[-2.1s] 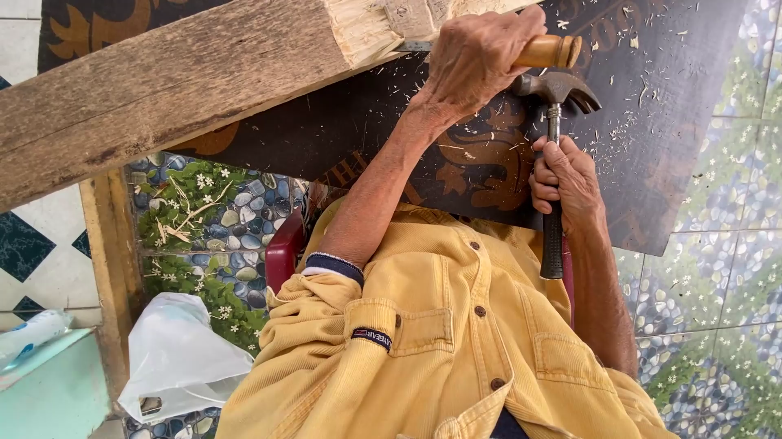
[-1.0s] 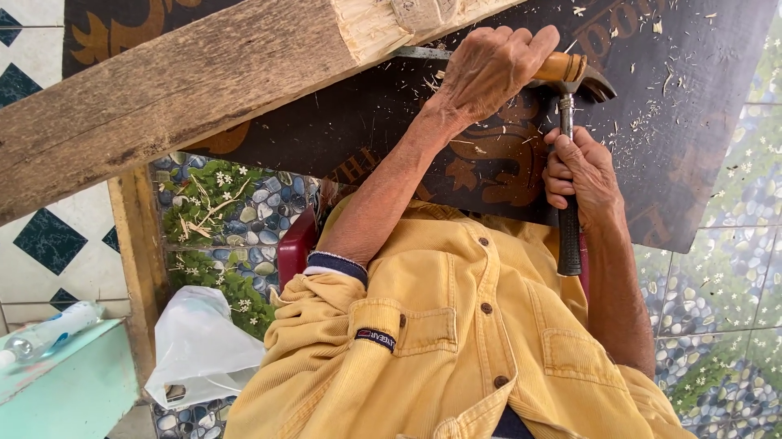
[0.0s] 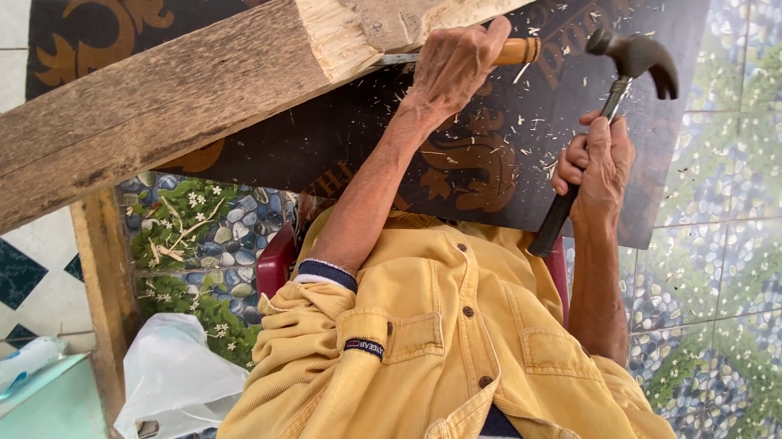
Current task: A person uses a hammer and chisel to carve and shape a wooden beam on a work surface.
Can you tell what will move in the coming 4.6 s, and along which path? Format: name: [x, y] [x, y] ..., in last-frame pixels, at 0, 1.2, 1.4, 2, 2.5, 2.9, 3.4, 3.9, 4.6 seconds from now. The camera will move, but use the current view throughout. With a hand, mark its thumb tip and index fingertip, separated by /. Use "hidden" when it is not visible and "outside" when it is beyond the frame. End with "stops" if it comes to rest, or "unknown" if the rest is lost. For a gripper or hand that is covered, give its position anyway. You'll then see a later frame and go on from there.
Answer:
chisel with orange wooden handle: [459, 55] [452, 49] [453, 49] [419, 18] [462, 52] [464, 32] [459, 37] [451, 42] [449, 47]
claw hammer with black grip: [596, 137] [555, 133] [563, 130] [544, 149] [544, 149] [543, 148] [593, 126] [595, 99] [588, 113]
left hand: [496, 39]/[493, 39] [496, 32]/[479, 31] [493, 31]/[482, 26] [467, 3]/outside [518, 43]/[502, 24] [504, 17]/[489, 5] [501, 15]/outside [497, 19]/[474, 23] [489, 17]/[473, 18]
right hand: [599, 117]/[585, 127] [555, 108]/[545, 119] [560, 108]/[550, 119] [539, 126]/[531, 134] [536, 125]/[528, 135] [536, 126]/[528, 134] [595, 104]/[576, 111] [590, 80]/[576, 90] [588, 91]/[575, 101]

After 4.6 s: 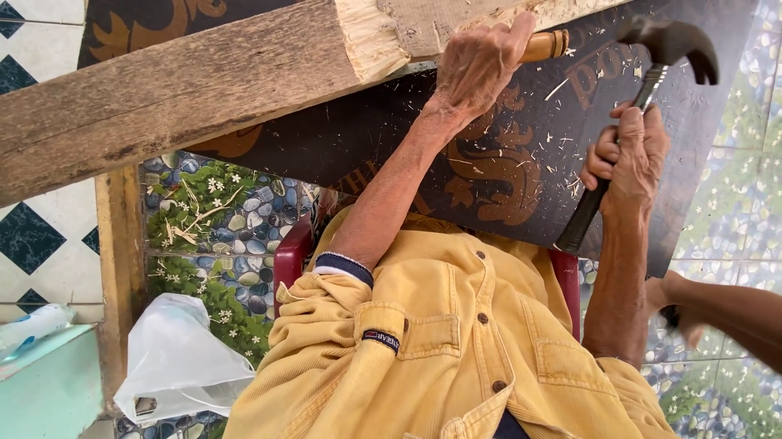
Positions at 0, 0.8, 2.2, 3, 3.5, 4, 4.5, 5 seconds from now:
chisel with orange wooden handle: [486, 56] [481, 55] [462, 52] [452, 49] [478, 62] [491, 73] [495, 88] [492, 84]
claw hammer with black grip: [623, 132] [625, 126] [574, 130] [559, 128] [585, 151] [588, 151] [622, 159] [640, 165]
left hand: [530, 30]/[514, 30] [527, 34]/[508, 42] [512, 32]/[490, 33] [501, 21]/[485, 5] [534, 43]/[520, 41] [540, 64]/[539, 59] [542, 104]/[539, 89] [549, 101]/[538, 79]
right hand: [625, 110]/[611, 119] [633, 104]/[613, 113] [574, 102]/[571, 114] [564, 99]/[559, 114] [578, 132]/[572, 132] [574, 139]/[584, 127] stops

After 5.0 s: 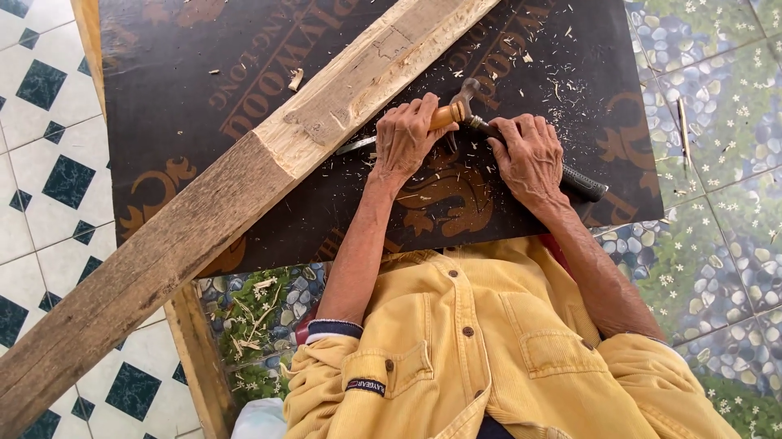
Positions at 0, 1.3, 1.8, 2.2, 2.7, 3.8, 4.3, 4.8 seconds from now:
chisel with orange wooden handle: [406, 129] [405, 132] [409, 129] [409, 129] [409, 129] [409, 129] [444, 120] [444, 120]
long partly carved wooden beam: [230, 188] [230, 188] [230, 188] [230, 188] [234, 192] [270, 179] stops
left hand: [454, 122]/[434, 111] [465, 128]/[440, 111] [337, 103]/[341, 102] [294, 136]/[289, 133] [320, 180]/[261, 125] [356, 169]/[309, 122] [358, 171]/[308, 118] [353, 168]/[334, 120]
right hand: [491, 139]/[494, 125] [489, 138]/[494, 126] [489, 138]/[496, 125] [487, 134]/[495, 123] [487, 133]/[495, 123] [499, 129]/[510, 110] [483, 111]/[494, 84] [475, 105]/[480, 88]

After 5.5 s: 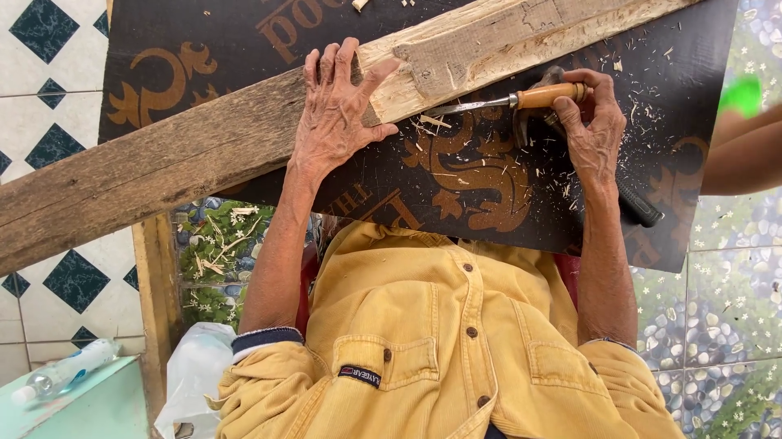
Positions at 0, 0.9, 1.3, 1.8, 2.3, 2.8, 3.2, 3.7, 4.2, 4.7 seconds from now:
chisel with orange wooden handle: [511, 100] [510, 99] [511, 102] [504, 129] [510, 139] [493, 145] [481, 139] [486, 148] [349, 76] [437, 129]
left hand: [402, 119]/[392, 61] [400, 122]/[384, 78] [406, 127]/[376, 61] [406, 128]/[370, 46] [406, 126]/[369, 44] [407, 125]/[368, 46] [413, 126]/[374, 43] [502, 161]/[535, 141] [375, 74]/[360, 64] [456, 128]/[456, 119]
right hand: [558, 95]/[568, 78] [559, 93]/[568, 76] [555, 99]/[569, 81] [527, 145]/[539, 121] [526, 162]/[533, 137] [501, 164]/[505, 147] [487, 161]/[492, 142] [500, 195]/[523, 159] [569, 148]/[586, 128] [568, 142]/[578, 129]

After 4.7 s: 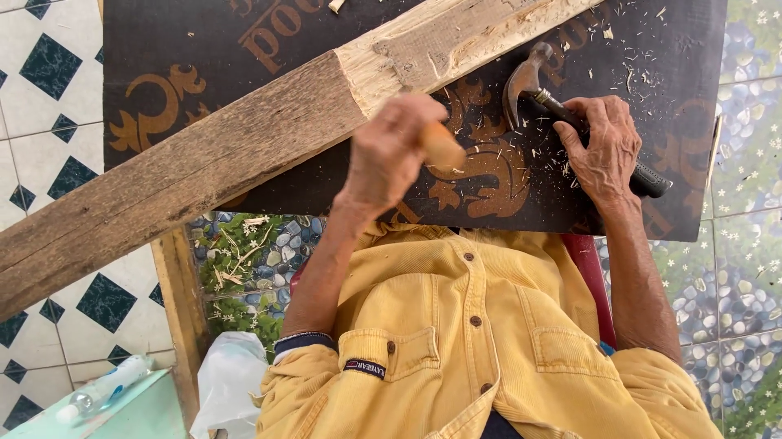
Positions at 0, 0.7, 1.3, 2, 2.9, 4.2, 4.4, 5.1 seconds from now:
chisel with orange wooden handle: [425, 124] [346, 53] [317, 58] [290, 88] [291, 87] [313, 97] [316, 98] [322, 97]
left hand: [440, 123]/[439, 113] [361, 48]/[333, 26] [321, 44]/[284, 25] [278, 75]/[263, 66] [268, 83]/[262, 75] [301, 91]/[292, 85] [310, 92]/[298, 84] [311, 96]/[294, 84]

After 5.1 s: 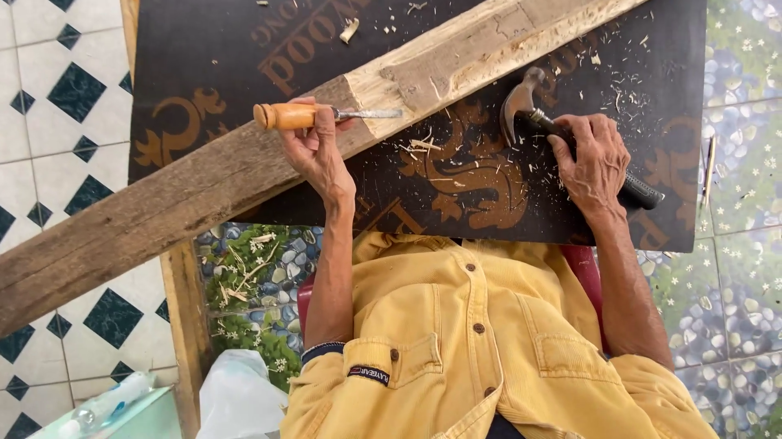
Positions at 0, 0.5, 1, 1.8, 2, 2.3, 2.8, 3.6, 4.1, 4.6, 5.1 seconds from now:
chisel with orange wooden handle: [332, 115] [335, 121] [337, 118] [358, 95] [356, 97] [327, 116] [332, 102] [347, 76] [318, 112] [343, 82] [379, 63]
left hand: [323, 113]/[307, 103] [323, 118]/[302, 112] [325, 106]/[305, 92] [360, 80]/[348, 84] [358, 83]/[344, 85] [328, 103]/[313, 105] [338, 87]/[326, 85] [346, 66]/[361, 67] [315, 95]/[299, 93] [353, 73]/[348, 50] [395, 63]/[383, 77]

